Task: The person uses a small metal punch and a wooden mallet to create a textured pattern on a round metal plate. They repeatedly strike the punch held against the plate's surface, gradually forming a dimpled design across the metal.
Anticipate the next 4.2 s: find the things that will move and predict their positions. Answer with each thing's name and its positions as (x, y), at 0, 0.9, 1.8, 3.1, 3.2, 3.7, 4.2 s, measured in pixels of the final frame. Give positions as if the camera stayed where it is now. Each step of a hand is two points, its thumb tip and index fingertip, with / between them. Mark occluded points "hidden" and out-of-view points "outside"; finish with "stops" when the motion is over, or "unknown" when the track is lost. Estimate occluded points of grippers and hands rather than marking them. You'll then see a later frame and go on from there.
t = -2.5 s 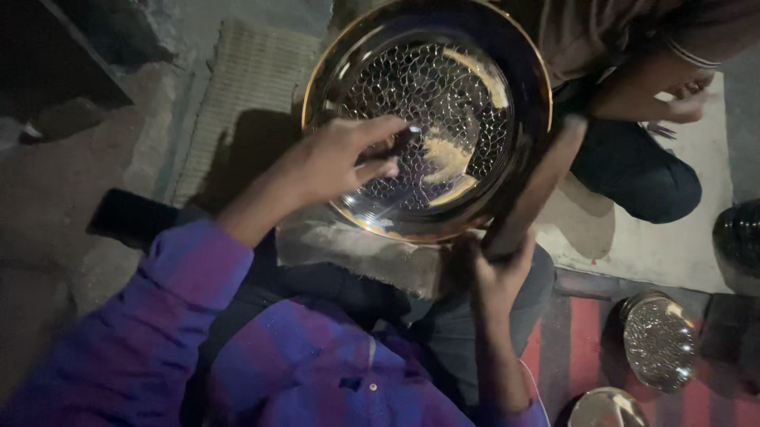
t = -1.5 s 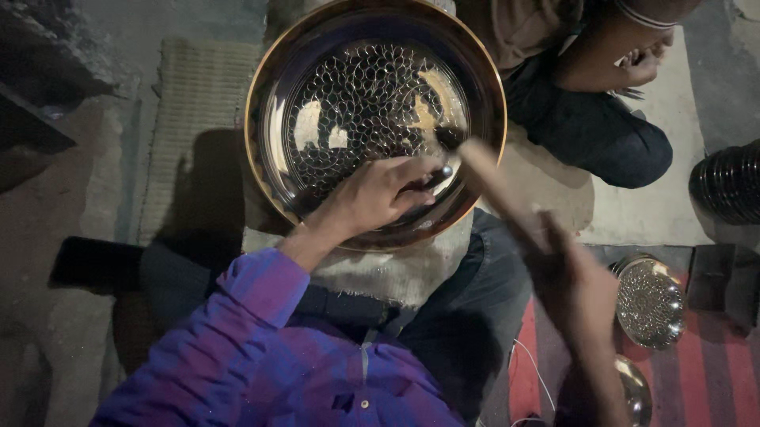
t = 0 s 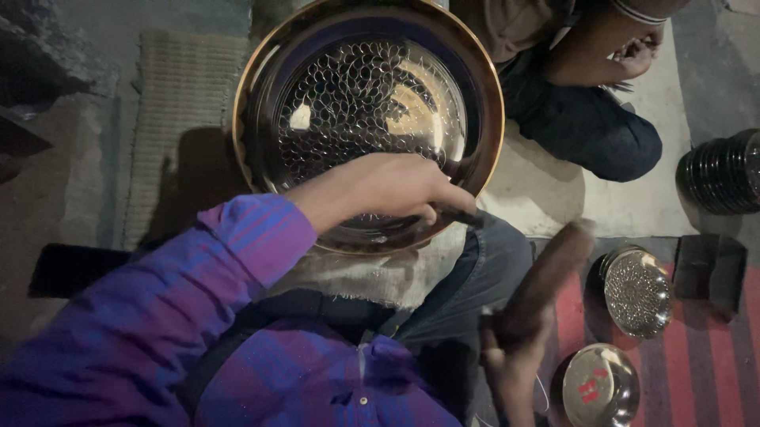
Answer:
small dark metal punch: (461, 216) (456, 227) (425, 166) (458, 214) stops
flat wooden mallet: (540, 287) (509, 318) (534, 236) (524, 282) (506, 292) (498, 291) (495, 276)
left hand: (434, 226)/(479, 212) (429, 228)/(465, 228) (428, 187)/(432, 148) (426, 216)/(467, 209) (431, 219)/(475, 212) stops
right hand: (485, 324)/(524, 288) (457, 339)/(505, 320) (515, 292)/(557, 245) (494, 305)/(542, 276) (484, 316)/(531, 282) (462, 339)/(507, 303) (472, 317)/(520, 290)

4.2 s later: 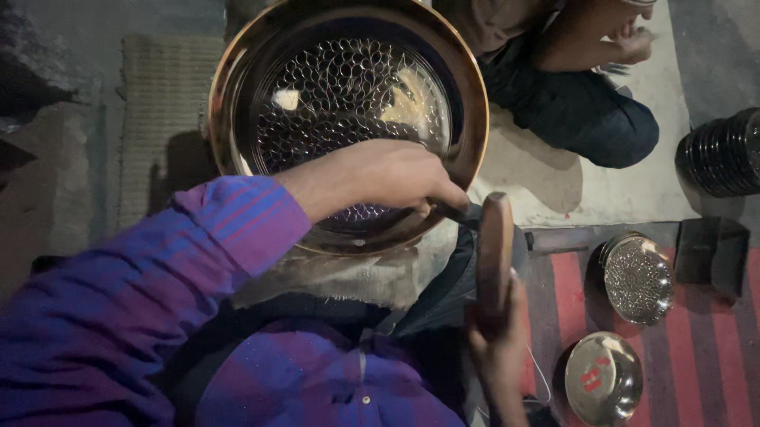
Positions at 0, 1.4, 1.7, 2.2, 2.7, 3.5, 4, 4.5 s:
small dark metal punch: (456, 213) (403, 154) (398, 160) (424, 171) (451, 189) (449, 188) (417, 166) (386, 149)
flat wooden mallet: (494, 268) (490, 206) (539, 168) (544, 177) (519, 253) (522, 266) (537, 182) (505, 174)
left hand: (424, 217)/(467, 210) (409, 178)/(410, 134) (405, 179)/(400, 147) (418, 186)/(434, 153) (426, 206)/(463, 179) (423, 201)/(458, 179) (414, 181)/(428, 153) (400, 169)/(390, 134)
right hand: (472, 310)/(520, 281) (512, 257)/(528, 205) (515, 215)/(547, 173) (534, 238)/(556, 187) (496, 305)/(538, 260) (484, 288)/(522, 249) (530, 242)/(553, 202) (535, 231)/(545, 170)

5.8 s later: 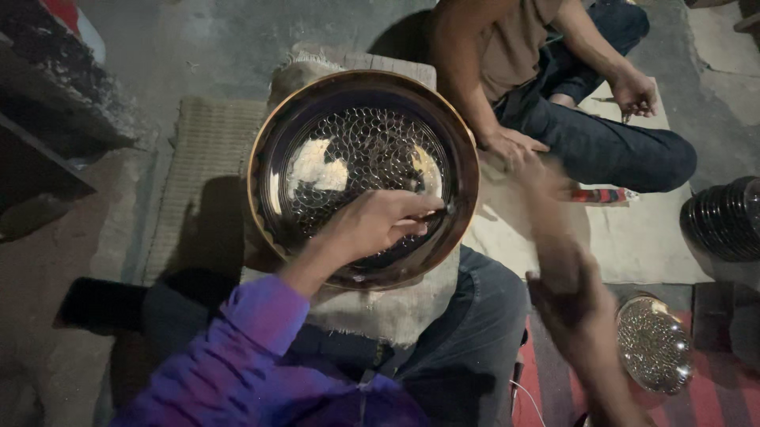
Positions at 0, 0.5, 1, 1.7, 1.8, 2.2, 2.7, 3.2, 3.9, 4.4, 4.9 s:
small dark metal punch: (430, 213) (442, 219) (447, 222) (408, 207) (414, 203) (339, 186) (373, 187) (381, 197) (403, 192) (385, 209) (365, 184)
flat wooden mallet: (549, 231) (510, 298) (555, 275) (492, 221) (512, 202) (499, 231) (508, 241) (507, 158) (498, 155) (486, 202) (490, 200)
left hand: (427, 231)/(446, 202) (425, 236)/(457, 213) (425, 229)/(454, 214) (415, 221)/(421, 190) (417, 215)/(423, 193) (364, 196)/(352, 180) (393, 202)/(378, 180) (403, 210)/(383, 182) (413, 212)/(402, 179) (408, 213)/(399, 183) (389, 188)/(377, 171)
right hand: (530, 284)/(555, 249) (497, 353)/(529, 310) (504, 311)/(549, 279) (542, 260)/(543, 211) (542, 257)/(535, 205) (554, 282)/(549, 229) (535, 295)/(548, 243) (516, 225)/(536, 168) (535, 218)/(536, 157) (536, 223)/(517, 167) (576, 250)/(559, 192)

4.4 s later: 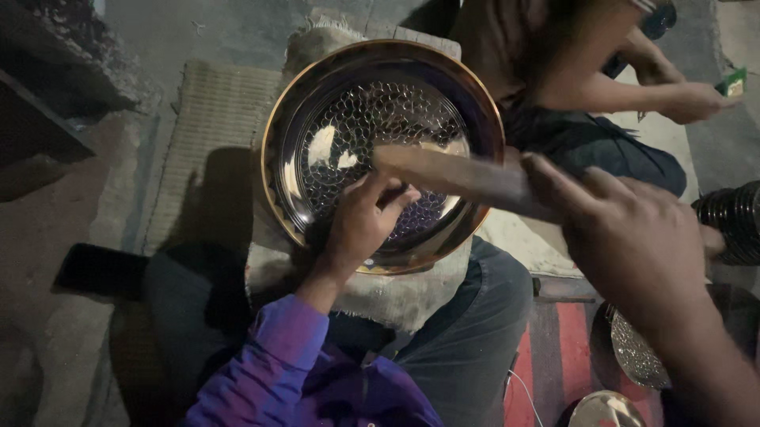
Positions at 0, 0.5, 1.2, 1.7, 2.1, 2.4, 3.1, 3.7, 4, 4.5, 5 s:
small dark metal punch: (393, 191) (374, 164) (455, 206) (448, 206) (452, 188) (435, 179) (419, 184) (434, 187) (442, 195) (431, 187) (412, 173)
flat wooden mallet: (499, 190) (502, 188) (509, 278) (500, 255) (562, 264) (542, 188) (500, 206) (539, 181) (557, 210) (523, 230) (505, 196)
left hand: (416, 197)/(408, 165) (399, 169)/(387, 151) (436, 215)/(471, 200) (433, 212)/(474, 206) (435, 202)/(464, 176) (430, 195)/(446, 166) (424, 201)/(425, 173) (428, 206)/(442, 177) (435, 209)/(456, 186) (428, 207)/(445, 167) (423, 192)/(428, 162)
right hand: (549, 215)/(535, 155) (585, 244)/(574, 184) (480, 331)/(520, 299) (476, 301)/(522, 275) (524, 273)/(544, 263) (529, 250)/(560, 206) (547, 256)/(550, 208) (546, 252)/(562, 196) (542, 269)/(577, 228) (543, 284)/(571, 237) (527, 257)/(549, 201)

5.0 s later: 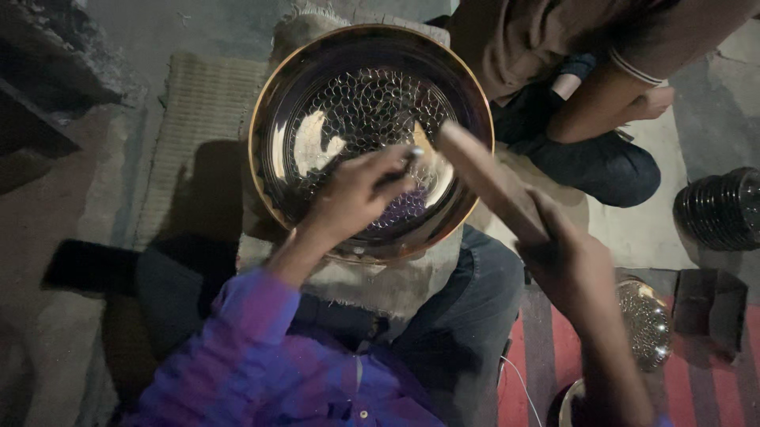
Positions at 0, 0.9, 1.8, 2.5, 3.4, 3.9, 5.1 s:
small dark metal punch: (404, 164) (363, 188) (392, 191) (369, 191) (364, 197) (382, 195) (415, 226)
flat wooden mallet: (496, 185) (453, 182) (462, 181) (441, 146) (465, 114) (478, 180) (514, 263)
left hand: (415, 183)/(420, 153) (380, 212)/(370, 178) (396, 208)/(401, 175) (381, 205)/(369, 182) (384, 206)/(368, 187) (394, 213)/(391, 190) (400, 227)/(433, 218)
right hand: (518, 246)/(540, 189) (448, 249)/(471, 206) (496, 217)/(514, 188) (495, 192)/(499, 163) (492, 178)/(507, 147) (526, 190)/(537, 169) (472, 304)/(506, 272)

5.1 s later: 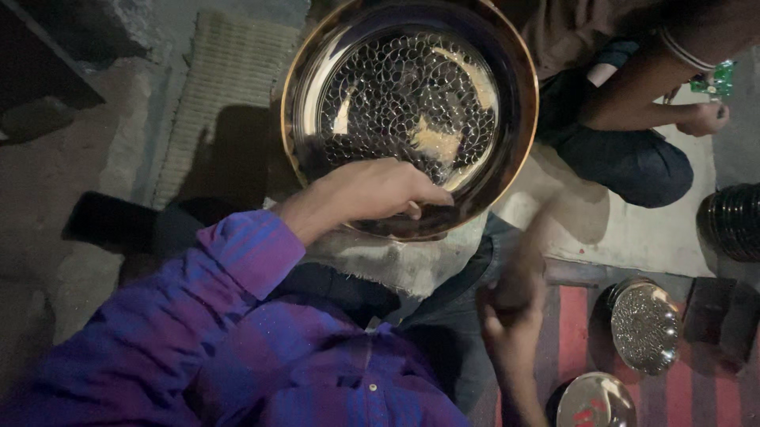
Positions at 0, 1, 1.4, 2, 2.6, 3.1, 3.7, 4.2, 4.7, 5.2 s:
small dark metal punch: (432, 209) (428, 202) (432, 199) (420, 176) (402, 173) (401, 176) (383, 143) (332, 177) (378, 157) (441, 199)
flat wooden mallet: (528, 255) (535, 283) (523, 268) (576, 184) (495, 189) (486, 188) (519, 210) (549, 114) (526, 151) (518, 254)
left hand: (416, 209)/(451, 202) (414, 211)/(448, 196) (410, 208)/(440, 192) (413, 197)/(426, 165) (413, 192)/(408, 159) (411, 193)/(405, 160) (391, 171)/(384, 134) (348, 204)/(340, 170) (391, 187)/(384, 150) (419, 206)/(456, 191)
right hand: (481, 293)/(519, 263) (470, 302)/(518, 279) (480, 289)/(529, 263) (519, 245)/(552, 225) (542, 236)/(543, 184) (534, 228)/(552, 175) (515, 267)/(542, 225) (500, 185)/(540, 149) (486, 206)/(519, 181) (484, 305)/(524, 268)

